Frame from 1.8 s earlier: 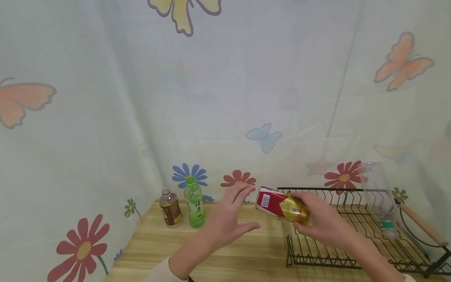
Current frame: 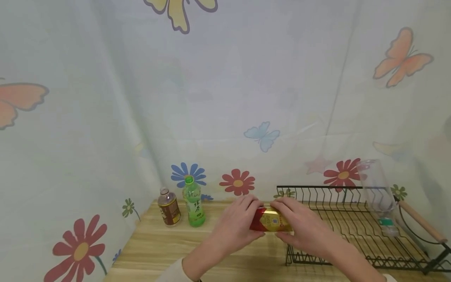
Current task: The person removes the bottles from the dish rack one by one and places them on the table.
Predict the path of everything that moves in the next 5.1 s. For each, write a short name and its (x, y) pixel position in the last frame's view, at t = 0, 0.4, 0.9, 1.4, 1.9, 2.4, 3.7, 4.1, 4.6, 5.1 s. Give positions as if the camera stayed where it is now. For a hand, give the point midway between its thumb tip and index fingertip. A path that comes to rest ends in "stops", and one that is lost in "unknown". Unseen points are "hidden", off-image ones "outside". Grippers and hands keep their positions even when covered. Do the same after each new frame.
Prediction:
tea bottle with red and gold label: (268, 219) (263, 214) (253, 205) (234, 194) (223, 193) (223, 197) (223, 207) stops
left hand: (259, 217) (254, 215) (243, 205) (231, 196) (222, 192) (220, 198) (219, 207) stops
right hand: (267, 218) (267, 210) (286, 194) (305, 185) (325, 180) (345, 176) (377, 192) (376, 196) stops

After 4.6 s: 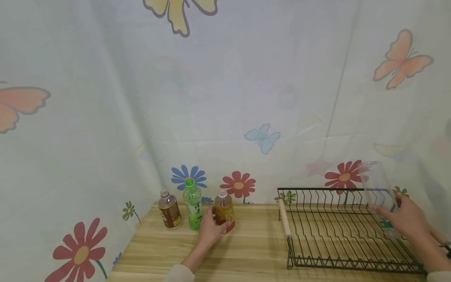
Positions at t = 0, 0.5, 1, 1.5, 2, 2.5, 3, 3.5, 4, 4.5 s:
clear bottle with green band: (379, 197) (378, 196) (378, 196) (378, 194) (375, 188) (360, 180) (327, 176) (300, 195) (277, 204) (273, 210)
left hand: (219, 212) (218, 212) (218, 212) (218, 212) (218, 209) (214, 203) (220, 192) (240, 196) (253, 201) (260, 208)
right hand: (376, 198) (376, 199) (371, 199) (374, 200) (375, 196) (361, 192) (331, 189) (309, 196) (290, 206) (284, 210)

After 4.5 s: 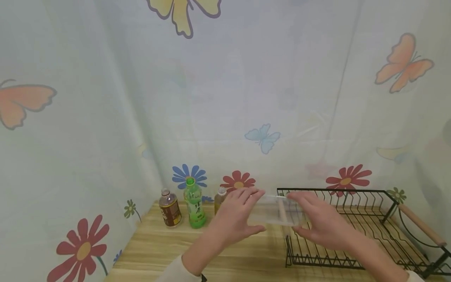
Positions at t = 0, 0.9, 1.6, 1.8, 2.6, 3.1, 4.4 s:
clear bottle with green band: (275, 211) (275, 215) (264, 192) (261, 189) (260, 199) (259, 201) (257, 202)
left hand: (260, 208) (266, 213) (252, 198) (251, 196) (253, 201) (253, 201) (250, 204)
right hand: (283, 210) (279, 214) (291, 198) (295, 203) (311, 237) (316, 247) (313, 257)

